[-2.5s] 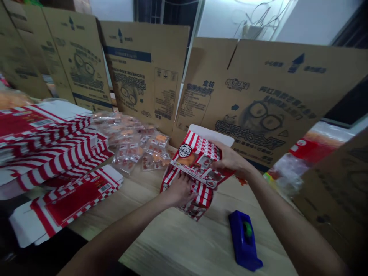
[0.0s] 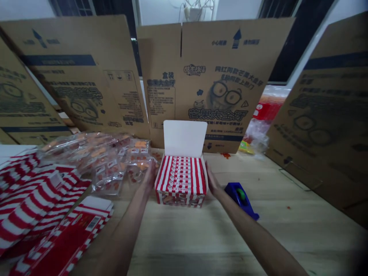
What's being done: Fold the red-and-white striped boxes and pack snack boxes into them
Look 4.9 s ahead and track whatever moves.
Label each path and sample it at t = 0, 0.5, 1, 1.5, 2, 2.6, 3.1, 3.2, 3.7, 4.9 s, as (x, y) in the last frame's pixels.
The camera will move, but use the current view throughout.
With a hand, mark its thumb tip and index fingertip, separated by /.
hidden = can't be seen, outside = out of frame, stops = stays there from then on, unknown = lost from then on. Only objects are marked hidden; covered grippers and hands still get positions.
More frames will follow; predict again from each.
large striped display box with lid: (181, 181) (181, 186) (181, 188) (181, 192) stops
bunch of small striped snack boxes: (181, 176) (181, 178) (180, 178) (180, 188) (180, 188) (180, 188) (180, 188) (180, 188) (180, 188) hidden
left hand: (156, 159)/(162, 159) (156, 165)/(163, 166) unknown
right hand: (210, 160)/(203, 156) (206, 164)/(193, 167) (205, 163)/(192, 166) (198, 178)/(194, 172) (196, 175)/(191, 168) (203, 199)/(194, 176) (198, 183)/(197, 180) (197, 179)/(197, 180) (195, 176)/(195, 161) (195, 216)/(188, 190)

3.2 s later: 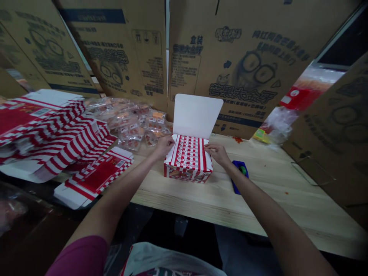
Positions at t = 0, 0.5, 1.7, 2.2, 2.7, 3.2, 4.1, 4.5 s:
left hand: (174, 145)/(176, 145) (176, 142)/(174, 125) (178, 169)/(181, 153) (178, 163)/(181, 154) (179, 166)/(182, 154) (174, 171)/(183, 158) (181, 168)/(187, 162) (184, 167)/(190, 162)
right hand: (204, 149)/(205, 150) (204, 147)/(206, 135) (197, 175)/(195, 156) (201, 164)/(195, 156) (204, 166)/(196, 158) (204, 169)/(195, 160) (203, 172)/(198, 165) (252, 184)/(248, 180)

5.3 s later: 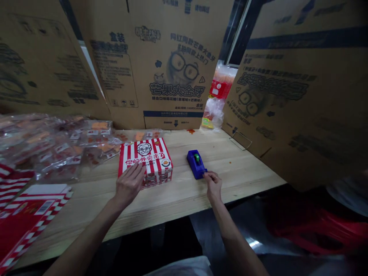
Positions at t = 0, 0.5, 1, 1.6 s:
right hand: (206, 173)/(205, 176) (194, 172)/(195, 176) (145, 176)/(147, 176) (146, 171)/(148, 171)

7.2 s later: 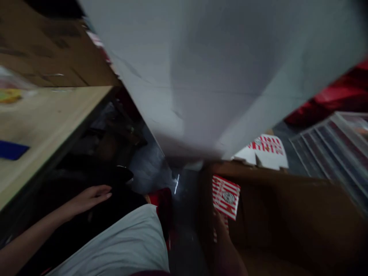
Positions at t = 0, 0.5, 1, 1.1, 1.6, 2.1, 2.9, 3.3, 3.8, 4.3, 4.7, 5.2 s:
left hand: (113, 193)/(113, 190) (51, 234)/(55, 225) unknown

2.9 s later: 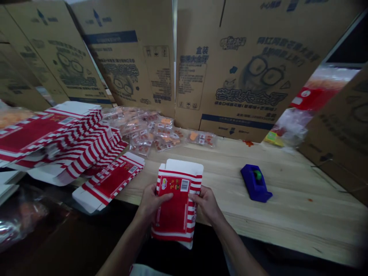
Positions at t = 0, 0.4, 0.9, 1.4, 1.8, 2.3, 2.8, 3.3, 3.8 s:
small red striped snack carton: (177, 204) (183, 197) (187, 228) (188, 248) (188, 252) (188, 259) (187, 261) (189, 242) (194, 236)
left hand: (174, 194)/(170, 184) (173, 201)/(173, 207) (177, 197)/(175, 184) (180, 207)/(181, 214) (178, 212)/(180, 205) (181, 217)/(183, 217) (182, 221)/(182, 222) (185, 221)/(183, 214) (190, 213)/(187, 209)
right hand: (188, 195)/(187, 191) (195, 187)/(195, 182) (201, 210)/(202, 197) (206, 213)/(203, 211) (206, 217)/(208, 220) (205, 224)/(206, 223) (207, 228)/(207, 231) (240, 234)/(229, 212) (291, 213)/(271, 205)

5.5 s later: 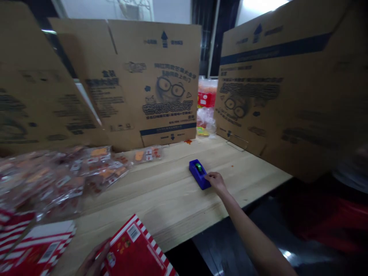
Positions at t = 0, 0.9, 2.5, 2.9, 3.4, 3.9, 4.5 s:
small red striped snack carton: (135, 255) outside (106, 225) (100, 244) (115, 233) (120, 235) (126, 236)
clear snack packet: (148, 155) (148, 155) (148, 155) (148, 155) (147, 154) (153, 166) (175, 203)
left hand: (114, 242)/(111, 240) (146, 223)/(145, 222) (75, 261)/(74, 249) (83, 271)/(65, 262) (104, 250)/(111, 229) unknown
right hand: (206, 176)/(206, 179) (208, 188)/(208, 191) (160, 213)/(155, 216) (187, 172)/(175, 176) (143, 154)/(143, 152) (147, 156)/(147, 158) (160, 190)/(152, 189)

